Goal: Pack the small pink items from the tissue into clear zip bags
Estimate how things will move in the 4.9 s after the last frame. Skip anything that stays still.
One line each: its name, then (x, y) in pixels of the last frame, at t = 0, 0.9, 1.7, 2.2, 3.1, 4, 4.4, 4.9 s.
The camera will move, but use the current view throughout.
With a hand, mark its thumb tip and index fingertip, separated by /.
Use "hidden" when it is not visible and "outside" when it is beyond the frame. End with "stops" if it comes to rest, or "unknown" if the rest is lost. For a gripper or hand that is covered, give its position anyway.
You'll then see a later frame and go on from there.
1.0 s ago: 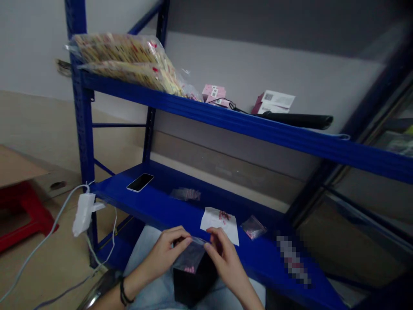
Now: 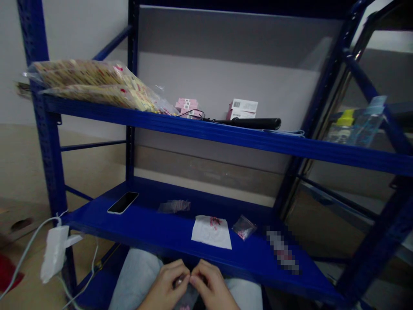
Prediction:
clear zip bag with pink items: (188, 297) (238, 223) stops
small clear zip bag: hidden hidden (186, 234) (198, 225) (195, 223) (197, 221) (193, 225) (196, 225)
left hand: (191, 274)/(186, 288) (175, 217)/(178, 201) (191, 248)/(195, 229) (205, 232)/(204, 218) (195, 215)/(198, 213) (202, 220)/(201, 213) (187, 212)/(195, 211) (197, 218)/(200, 214)
right hand: (191, 275)/(192, 283) (253, 218)/(254, 215) (216, 229)/(210, 228) (218, 224)/(214, 226) (214, 222)/(210, 223) (216, 208)/(212, 211) (213, 220)/(210, 222) (213, 219)/(210, 220)

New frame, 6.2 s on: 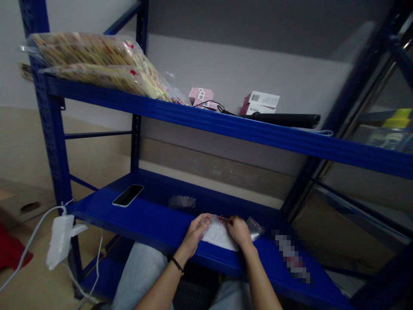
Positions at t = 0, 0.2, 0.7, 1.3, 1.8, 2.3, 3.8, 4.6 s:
small clear zip bag: (205, 226) (204, 225) (206, 232) (191, 283) (199, 288) (194, 289) (252, 228) (252, 228)
small clear zip bag: hidden hidden hidden hidden hidden hidden (185, 201) (194, 254)
left hand: (209, 220)/(212, 217) (210, 221)/(212, 217) (207, 220)/(214, 223) (193, 266)/(195, 276) (199, 276)/(193, 286) (200, 285)/(198, 293) (187, 209)/(187, 198) (199, 277)/(207, 247)
right hand: (230, 221)/(228, 224) (226, 211)/(223, 214) (213, 227)/(212, 233) (205, 273)/(206, 283) (206, 276)/(208, 287) (199, 288)/(202, 292) (246, 266)/(241, 258) (204, 270)/(194, 269)

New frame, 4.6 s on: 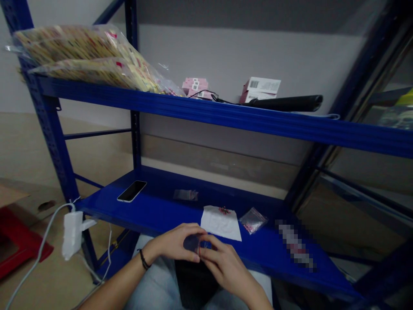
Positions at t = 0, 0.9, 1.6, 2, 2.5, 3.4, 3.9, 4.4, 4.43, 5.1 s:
small clear zip bag: (195, 244) (208, 217) (211, 218) (207, 215) (203, 212) (197, 212) (196, 213) (199, 215) (199, 215) (203, 236)
left hand: (200, 265)/(208, 237) (214, 220)/(212, 207) (217, 225)/(215, 211) (212, 218)/(211, 207) (209, 214)/(208, 206) (194, 203)/(202, 202) (192, 201)/(201, 202) (200, 207)/(205, 205) (201, 207)/(205, 205) (204, 222)/(213, 228)
right hand: (205, 258)/(195, 258) (226, 213)/(222, 214) (220, 203)/(220, 213) (226, 204)/(222, 202) (222, 205)/(218, 205) (227, 209)/(224, 211) (227, 211)/(223, 213) (221, 204)/(218, 207) (219, 202)/(217, 205) (213, 232)/(211, 237)

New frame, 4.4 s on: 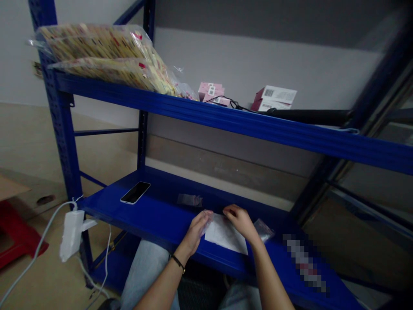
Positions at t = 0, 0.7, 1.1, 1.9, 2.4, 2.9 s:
small clear zip bag: (206, 224) (211, 248) (204, 288) (206, 265) (208, 223) (209, 223)
left hand: (208, 215)/(212, 214) (212, 232)/(222, 240) (207, 262)/(217, 271) (211, 254)/(219, 245) (216, 225)/(213, 213) (217, 226)/(214, 214)
right hand: (226, 211)/(223, 214) (223, 244)/(220, 250) (216, 274)/(216, 284) (240, 232)/(234, 226) (230, 215)/(229, 217) (230, 217)/(229, 218)

